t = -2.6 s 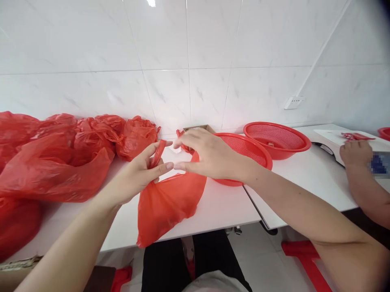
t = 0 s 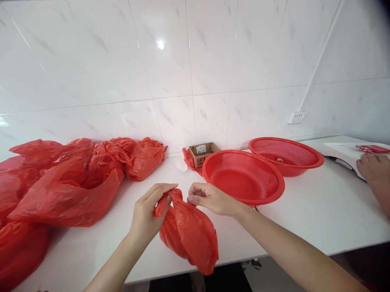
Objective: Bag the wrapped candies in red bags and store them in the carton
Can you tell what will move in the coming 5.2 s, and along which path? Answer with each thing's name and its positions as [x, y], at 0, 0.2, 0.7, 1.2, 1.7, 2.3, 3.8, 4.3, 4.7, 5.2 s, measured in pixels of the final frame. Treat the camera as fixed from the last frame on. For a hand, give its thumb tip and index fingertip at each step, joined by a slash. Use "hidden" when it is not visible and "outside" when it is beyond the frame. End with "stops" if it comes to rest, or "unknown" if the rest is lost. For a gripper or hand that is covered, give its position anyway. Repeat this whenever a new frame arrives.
red plastic bag: [189, 231] [184, 241] [180, 241] [182, 242] [200, 250] [194, 241] [193, 230] [194, 229] [198, 228] [192, 237]
left hand: [168, 195]/[179, 187] [169, 202]/[177, 191] [156, 229]/[164, 225] [146, 232]/[163, 218] [192, 215]/[193, 223] [180, 210]/[184, 224] [180, 217]/[185, 207] [182, 213]/[186, 204] [187, 204]/[192, 205] [179, 199]/[184, 201]
right hand: [187, 199]/[191, 202] [180, 204]/[179, 208] [205, 190]/[205, 198] [196, 192]/[192, 178] [169, 204]/[164, 208] [190, 231]/[180, 221] [201, 221]/[191, 212] [194, 224]/[192, 197] [184, 191]/[181, 184] [185, 185]/[183, 190]

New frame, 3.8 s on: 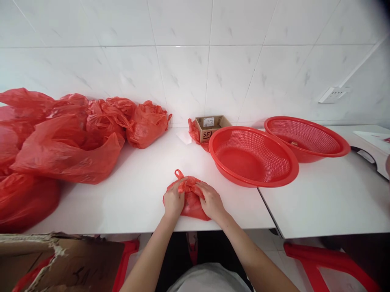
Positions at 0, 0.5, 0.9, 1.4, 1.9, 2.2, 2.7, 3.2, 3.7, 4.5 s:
red plastic bag: [193, 200] [194, 201] [200, 202] [193, 210] [192, 202] [193, 201] [197, 205] [196, 203] [198, 220] [190, 181]
left hand: [181, 187]/[186, 179] [183, 184]/[187, 177] [190, 178]/[194, 179] [182, 173]/[186, 174] [172, 175]/[161, 161] [162, 180]/[153, 165] [194, 198]/[194, 189] [182, 177]/[188, 178] [196, 191]/[198, 199] [183, 181]/[185, 177]
right hand: [201, 193]/[192, 184] [195, 196]/[195, 172] [188, 165]/[185, 157] [190, 158]/[187, 163] [205, 162]/[201, 174] [201, 165]/[200, 177] [184, 169]/[187, 179] [197, 158]/[185, 162] [175, 160]/[170, 166] [203, 178]/[201, 178]

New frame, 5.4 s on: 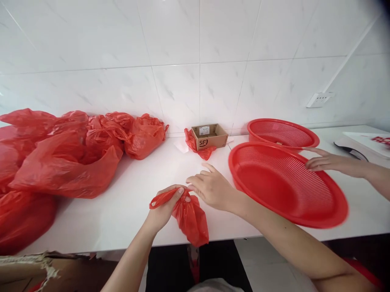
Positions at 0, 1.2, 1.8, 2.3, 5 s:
red plastic bag: [191, 217] [195, 227] [185, 221] [187, 224] hidden
left hand: [184, 188]/[191, 189] [185, 197]/[181, 194] [188, 197]/[188, 195] [191, 196]/[190, 196] unknown
right hand: [190, 186]/[189, 188] [191, 204]/[190, 206] [196, 199]/[195, 200] [198, 194]/[197, 196] [194, 222]/[193, 227]

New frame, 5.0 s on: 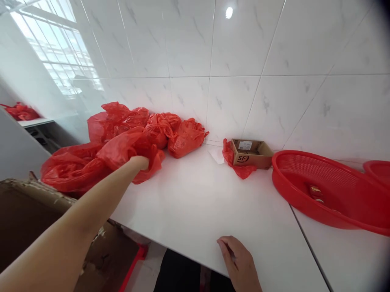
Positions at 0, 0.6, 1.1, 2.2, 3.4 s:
red plastic bag: hidden [99, 92] [227, 226] [225, 224] [240, 241]
right hand: [221, 244]/[218, 248] [221, 238]/[218, 244] [234, 219]/[230, 208] unknown

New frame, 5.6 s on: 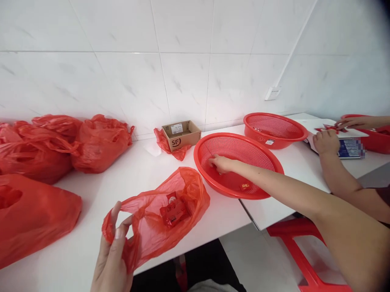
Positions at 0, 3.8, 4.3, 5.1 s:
red plastic bag: [163, 217] [155, 228] [161, 231] [151, 229]
bunch of red wrapped candies: [174, 210] [162, 222] [158, 228] hidden
left hand: [122, 223]/[115, 209] [88, 237]/[88, 243] [80, 253]/[80, 274] [155, 194]/[160, 167]

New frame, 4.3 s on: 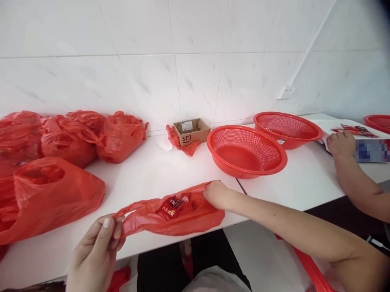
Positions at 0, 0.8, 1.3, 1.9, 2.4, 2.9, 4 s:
red plastic bag: [174, 213] [171, 201] [172, 193] [179, 189] [181, 195] [179, 204] [185, 209]
left hand: [114, 217]/[113, 234] [174, 174]/[176, 154] [165, 154]/[171, 154] [153, 156]/[165, 158] [168, 155]/[176, 163] [160, 179]/[169, 175] [180, 201]/[185, 191]
right hand: [215, 200]/[209, 201] [166, 152]/[156, 156] [200, 197]/[202, 197] [214, 181]/[215, 178] [183, 160]/[178, 162] [174, 166]/[167, 159] [188, 183]/[184, 184]

